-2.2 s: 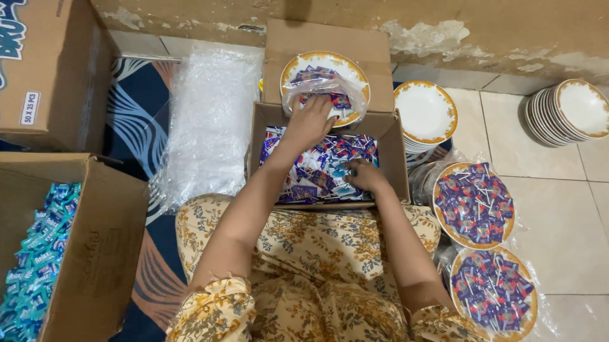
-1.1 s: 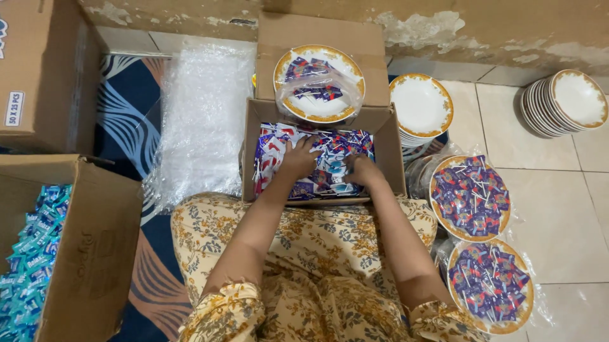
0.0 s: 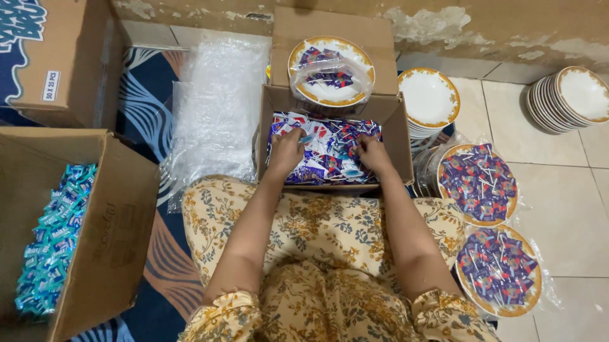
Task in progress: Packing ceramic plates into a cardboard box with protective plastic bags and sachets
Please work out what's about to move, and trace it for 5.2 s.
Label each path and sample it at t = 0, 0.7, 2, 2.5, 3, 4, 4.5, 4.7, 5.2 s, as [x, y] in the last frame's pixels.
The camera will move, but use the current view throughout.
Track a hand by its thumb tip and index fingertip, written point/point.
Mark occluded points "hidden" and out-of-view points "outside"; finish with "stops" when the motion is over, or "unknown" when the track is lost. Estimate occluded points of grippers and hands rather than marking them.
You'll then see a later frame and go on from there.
blue lollipop in purple and white sachet: [305, 138] [318, 122] [326, 79] [329, 84] hidden hidden hidden hidden hidden
purple lollipop sachet: [356, 147] [356, 126] [350, 142] [369, 141] hidden hidden hidden hidden hidden
purple lollipop sachet: hidden hidden hidden hidden hidden [306, 104] [306, 91] [318, 102] [327, 79]
left hand: [302, 146]/[305, 137] [312, 131]/[314, 119] [321, 91]/[328, 84] [330, 130]/[334, 121] [337, 160]/[341, 152] [303, 100]/[304, 95] [310, 106]/[305, 78] [321, 117]/[321, 91] [338, 101]/[342, 81]
right hand: [355, 147]/[355, 141] [368, 127]/[362, 118] [345, 143]/[341, 137] [367, 142]/[368, 137] [358, 158]/[365, 148] [357, 92]/[363, 85] [329, 88]/[339, 75] [341, 89]/[335, 75] [361, 138]/[361, 131]

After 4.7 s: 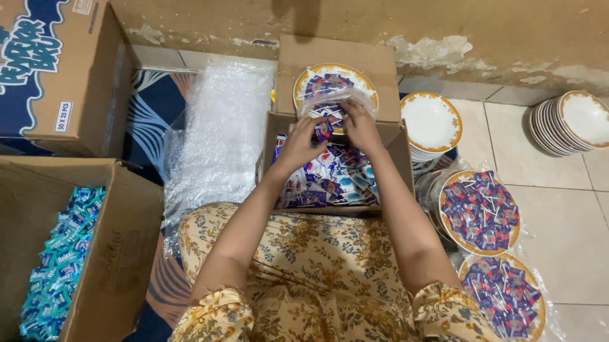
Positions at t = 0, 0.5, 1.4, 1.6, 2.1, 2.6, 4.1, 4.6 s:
purple lollipop sachet: [323, 130] [332, 108] [326, 114] [326, 114] [326, 114] hidden hidden hidden
purple lollipop sachet: hidden hidden hidden [362, 173] [372, 160] [357, 123] [354, 113] hidden
left hand: [326, 146]/[326, 121] [343, 130]/[347, 111] [335, 174]/[341, 166] [341, 193]/[348, 179] [334, 174]/[332, 172] [309, 156]/[306, 160] [318, 128]/[316, 116] [350, 137]/[347, 110]
right hand: [346, 118]/[340, 104] [365, 164]/[365, 157] [359, 195]/[363, 172] [362, 185]/[362, 175] [374, 160]/[376, 158] [366, 121]/[371, 114] [372, 165]/[371, 161] [354, 189]/[358, 175]

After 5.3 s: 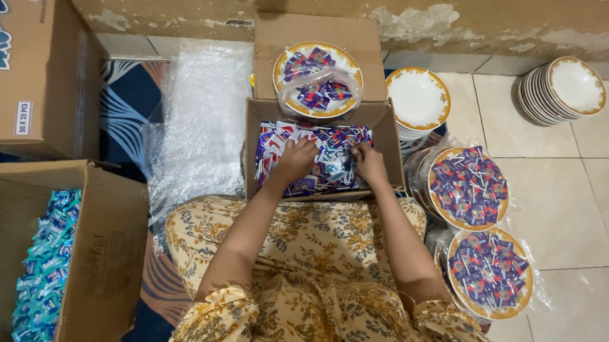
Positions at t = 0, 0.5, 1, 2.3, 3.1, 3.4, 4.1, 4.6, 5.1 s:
purple lollipop sachet: hidden [363, 151] [344, 135] [307, 94] [310, 91] hidden hidden hidden hidden
blue lollipop in purple and white sachet: hidden hidden hidden [280, 135] [289, 111] [311, 88] [308, 89] [309, 89] hidden
left hand: [313, 158]/[316, 153] [328, 171]/[326, 166] [311, 150]/[308, 149] [274, 142]/[272, 137] [276, 119]/[273, 108] [310, 99]/[317, 95] [317, 113]/[325, 99] [295, 148]/[296, 144] [308, 159]/[308, 141]
right hand: [353, 151]/[351, 150] [367, 143]/[361, 141] [368, 131]/[364, 128] [319, 94]/[318, 87] [349, 127]/[345, 122] [360, 138]/[357, 135] [342, 173]/[346, 163] [344, 173]/[341, 142] [328, 164]/[319, 149]

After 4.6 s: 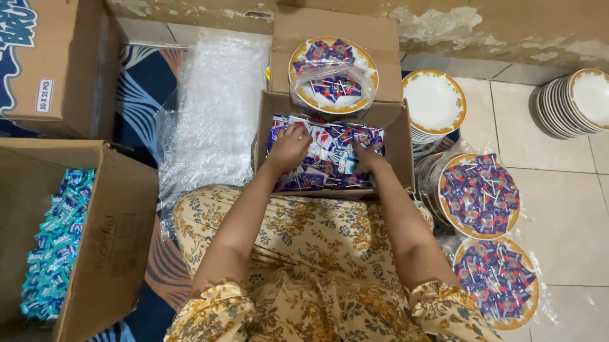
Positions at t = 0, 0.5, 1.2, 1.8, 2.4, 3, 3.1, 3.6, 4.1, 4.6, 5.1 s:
blue lollipop in purple and white sachet: hidden [342, 164] [344, 150] [347, 146] [357, 118] [350, 94] [340, 96] [345, 90] hidden hidden hidden
purple lollipop sachet: hidden hidden [293, 140] [294, 142] [298, 145] [297, 144] [297, 144] [298, 143] [298, 140] [299, 140] [302, 108]
purple lollipop sachet: hidden hidden hidden hidden hidden hidden hidden hidden [318, 134] [330, 99] [331, 94]
left hand: [306, 146]/[308, 143] [320, 159]/[320, 140] [292, 135]/[291, 132] [293, 140]/[291, 139] [292, 138]/[290, 137] [291, 139]/[290, 139] [291, 138]/[291, 138] [290, 138]/[290, 135] [302, 142]/[303, 139] [293, 148]/[291, 125] [301, 114]/[299, 101]
right hand: [353, 174]/[352, 143] [339, 164]/[331, 149] [344, 142]/[344, 127] [343, 139]/[349, 120] [363, 105]/[375, 93] [357, 90]/[348, 86] [336, 97]/[333, 97] [343, 108]/[346, 102] [310, 140]/[322, 122] [324, 106]/[324, 102] [361, 126]/[361, 122]

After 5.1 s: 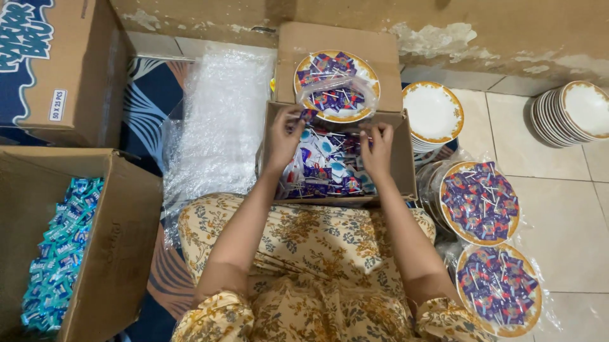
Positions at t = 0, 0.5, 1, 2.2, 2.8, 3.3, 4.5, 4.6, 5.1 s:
purple lollipop sachet: [306, 116] [330, 98] [328, 98] [328, 98] hidden hidden hidden hidden hidden
purple lollipop sachet: hidden hidden hidden [361, 150] [339, 107] [335, 100] hidden hidden hidden
purple lollipop sachet: hidden hidden hidden [309, 140] [292, 144] [297, 139] hidden hidden hidden
purple lollipop sachet: hidden hidden hidden hidden hidden hidden hidden [359, 173] [373, 128]
left hand: [306, 122]/[304, 109] [335, 101]/[332, 82] [346, 118]/[348, 105] [315, 142]/[314, 134] [294, 146]/[292, 136] [293, 143]/[289, 135] [336, 171]/[339, 166] [334, 168]/[337, 168] [301, 144]/[299, 139]
right hand: [363, 134]/[363, 130] [364, 154]/[366, 148] [361, 160]/[361, 153] [362, 157]/[363, 146] [334, 114]/[334, 107] [339, 118]/[338, 106] [360, 181]/[357, 169] [359, 181]/[357, 170] [366, 128]/[374, 126]

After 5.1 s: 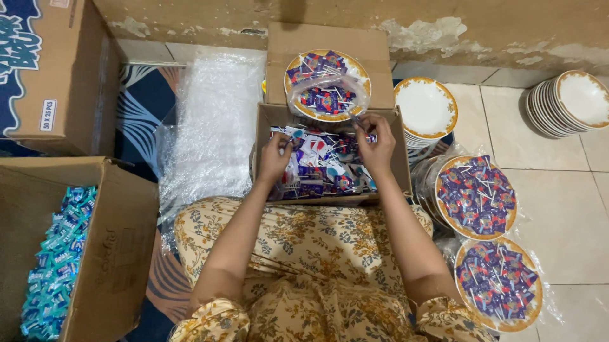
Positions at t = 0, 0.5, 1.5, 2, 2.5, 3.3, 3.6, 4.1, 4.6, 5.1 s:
purple lollipop sachet: [285, 143] [299, 113] [309, 101] hidden hidden hidden hidden hidden hidden hidden
purple lollipop sachet: [362, 125] [349, 106] [345, 101] hidden hidden hidden hidden hidden hidden hidden
purple lollipop sachet: hidden hidden hidden hidden hidden hidden [352, 169] [349, 114] [346, 100] [347, 100]
left hand: [292, 145]/[290, 140] [297, 121]/[298, 109] [324, 170]/[333, 161] [332, 164]/[329, 165] [316, 103]/[320, 98] [325, 120]/[326, 105] [319, 122]/[322, 104] [297, 158]/[300, 148] [295, 159]/[300, 143] [310, 153]/[312, 151]
right hand: [354, 126]/[362, 124] [349, 126]/[352, 113] [357, 184]/[356, 159] [350, 173]/[351, 165] [353, 166]/[353, 159] [348, 177]/[347, 162] [350, 175]/[348, 169] [351, 123]/[349, 114] [348, 105]/[355, 98] [349, 141]/[353, 130]

